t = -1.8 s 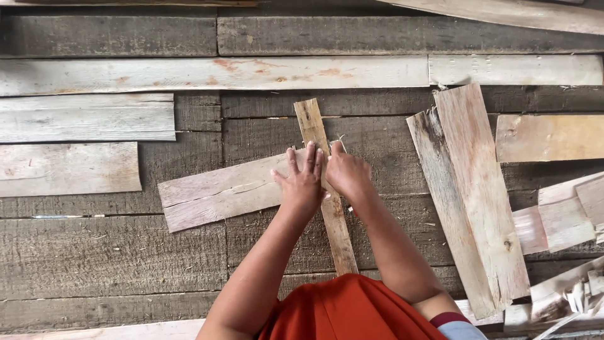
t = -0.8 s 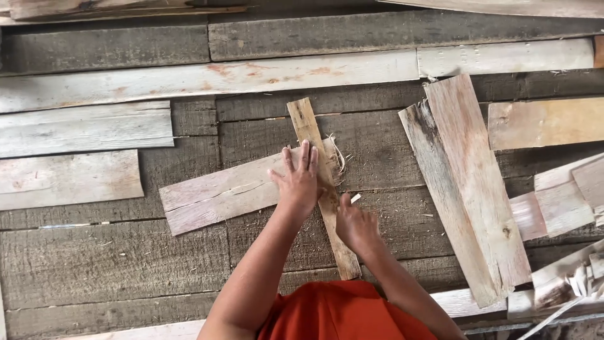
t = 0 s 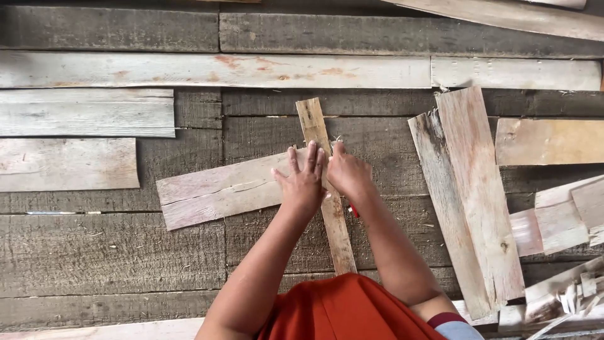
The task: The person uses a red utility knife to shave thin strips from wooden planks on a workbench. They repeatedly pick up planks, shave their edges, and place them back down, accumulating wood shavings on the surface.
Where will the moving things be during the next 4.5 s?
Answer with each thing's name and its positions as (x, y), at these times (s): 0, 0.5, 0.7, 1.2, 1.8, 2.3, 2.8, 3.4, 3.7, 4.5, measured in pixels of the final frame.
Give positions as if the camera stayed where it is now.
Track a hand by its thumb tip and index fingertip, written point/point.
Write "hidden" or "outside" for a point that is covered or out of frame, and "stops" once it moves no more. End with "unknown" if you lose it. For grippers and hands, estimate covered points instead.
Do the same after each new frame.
red utility knife: (352, 205) (359, 228) (358, 225) (357, 218) (355, 210) (358, 224) (362, 238) (353, 210) (356, 221) hidden
right hand: (330, 164)/(335, 158) (334, 184)/(340, 179) (345, 207)/(347, 197) (340, 183)/(347, 179) (333, 164)/(337, 159) (341, 198)/(344, 191) (342, 191)/(349, 189) (332, 164)/(337, 156) (326, 174)/(336, 165) (336, 199)/(345, 195)

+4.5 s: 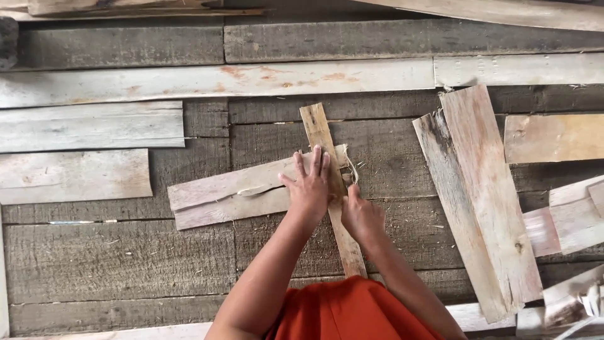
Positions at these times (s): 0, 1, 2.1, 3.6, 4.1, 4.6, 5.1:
bunch of veneer offcuts and shavings: hidden hidden hidden hidden hidden (348, 170) (344, 151)
right hand: (342, 201)/(352, 198) (344, 197)/(350, 191) (339, 174)/(344, 168) (345, 199)/(350, 195) (350, 215)/(354, 208) (363, 185)/(371, 173) (341, 154)/(347, 146)

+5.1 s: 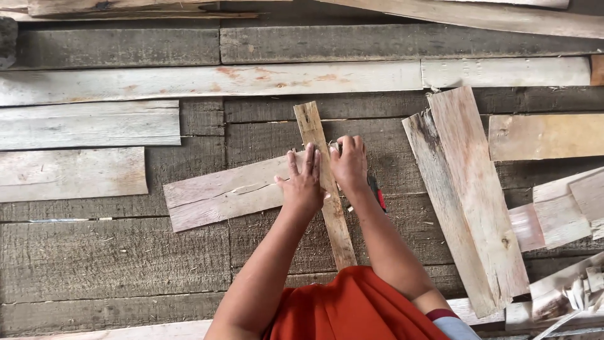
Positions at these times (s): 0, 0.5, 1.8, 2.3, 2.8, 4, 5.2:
bunch of veneer offcuts and shavings: (335, 148) (335, 164) (340, 160) (375, 163) stops
right hand: (332, 153)/(339, 145) (325, 154)/(333, 150) (332, 176)/(335, 174) (349, 196)/(349, 186) (363, 203)/(382, 187) (334, 172)/(335, 144) (348, 203)/(340, 173)

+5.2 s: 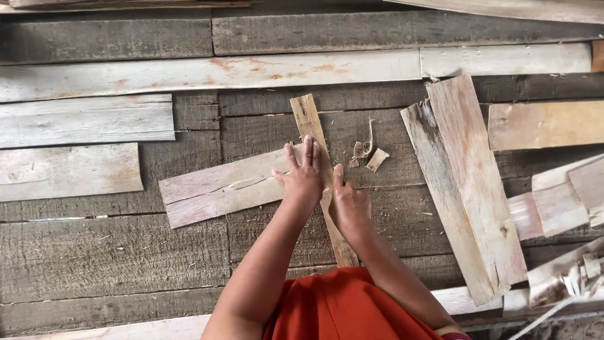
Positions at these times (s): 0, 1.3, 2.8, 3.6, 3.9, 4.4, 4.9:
cracked pinkish veneer plank: (243, 184) (257, 194) (231, 163) (96, 234) (83, 230) (73, 228) (65, 226)
narrow wooden straightedge slat: (326, 186) (361, 181) stops
left hand: (319, 189)/(314, 149) (302, 210)/(303, 160) (273, 198)/(271, 190) (118, 259)/(77, 266) (95, 261)/(62, 255) (104, 245)/(70, 232) (95, 238)/(62, 225)
right hand: (347, 197)/(338, 167) (334, 184)/(349, 163) (316, 205)/(322, 193) (197, 229)/(202, 216) (175, 221)/(183, 206) (132, 253)/(126, 215) (128, 247)/(124, 210)

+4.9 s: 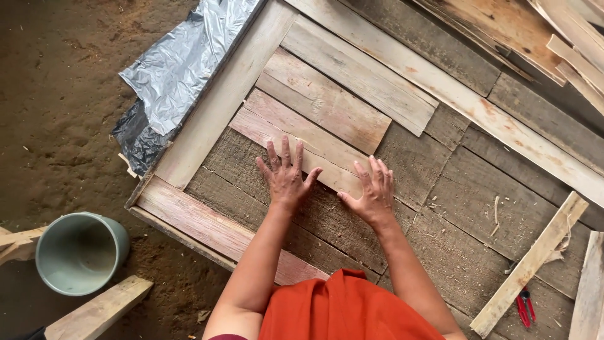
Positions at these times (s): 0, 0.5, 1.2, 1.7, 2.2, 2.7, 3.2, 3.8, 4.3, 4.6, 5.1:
left hand: (320, 169)/(301, 142) (327, 156)/(313, 129) (326, 154)/(313, 127) (325, 153)/(314, 125) (325, 152)/(323, 123) (328, 149)/(323, 122) stops
right hand: (339, 193)/(356, 163) (337, 192)/(356, 160) (338, 190)/(355, 159) (338, 190)/(356, 158) (337, 193)/(361, 158) (347, 195)/(374, 160) (342, 177)/(362, 146) (336, 137)/(335, 121) (337, 136)/(335, 120) (337, 136)/(336, 119) (346, 156)/(346, 143)

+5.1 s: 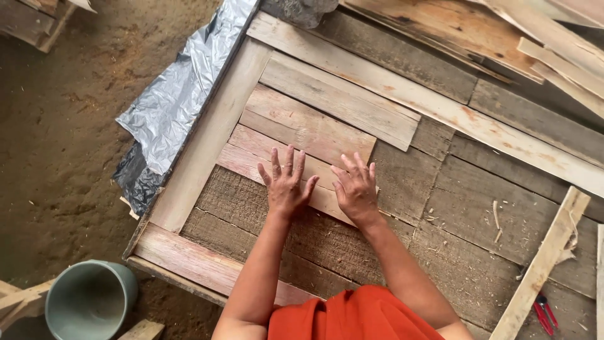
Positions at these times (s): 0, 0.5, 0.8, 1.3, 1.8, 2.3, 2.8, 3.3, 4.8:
narrow wooden straightedge slat: (540, 268) (540, 268) (540, 268) (534, 260) (494, 216) (480, 190) (467, 179) (472, 185) outside
red utility knife: (542, 310) (542, 310) (542, 310) (520, 302) (524, 305) stops
bunch of veneer offcuts and shavings: (569, 249) (569, 249) (569, 249) (569, 249) (563, 239) (487, 206) (479, 201) (485, 244) outside
left hand: (317, 176)/(304, 152) (395, 261)/(404, 241) (458, 311)/(469, 292) (520, 333)/(512, 295) (490, 285)/(487, 277) (473, 263)/(470, 257) (461, 260)/(459, 256) (466, 263)/(463, 256) outside
right hand: (333, 183)/(332, 169) (404, 248)/(402, 237) (498, 302)/(504, 286) (519, 317)/(525, 308) (547, 251)/(583, 244) (484, 231)/(485, 222) (479, 211)/(481, 198) (501, 267)/(497, 250) outside

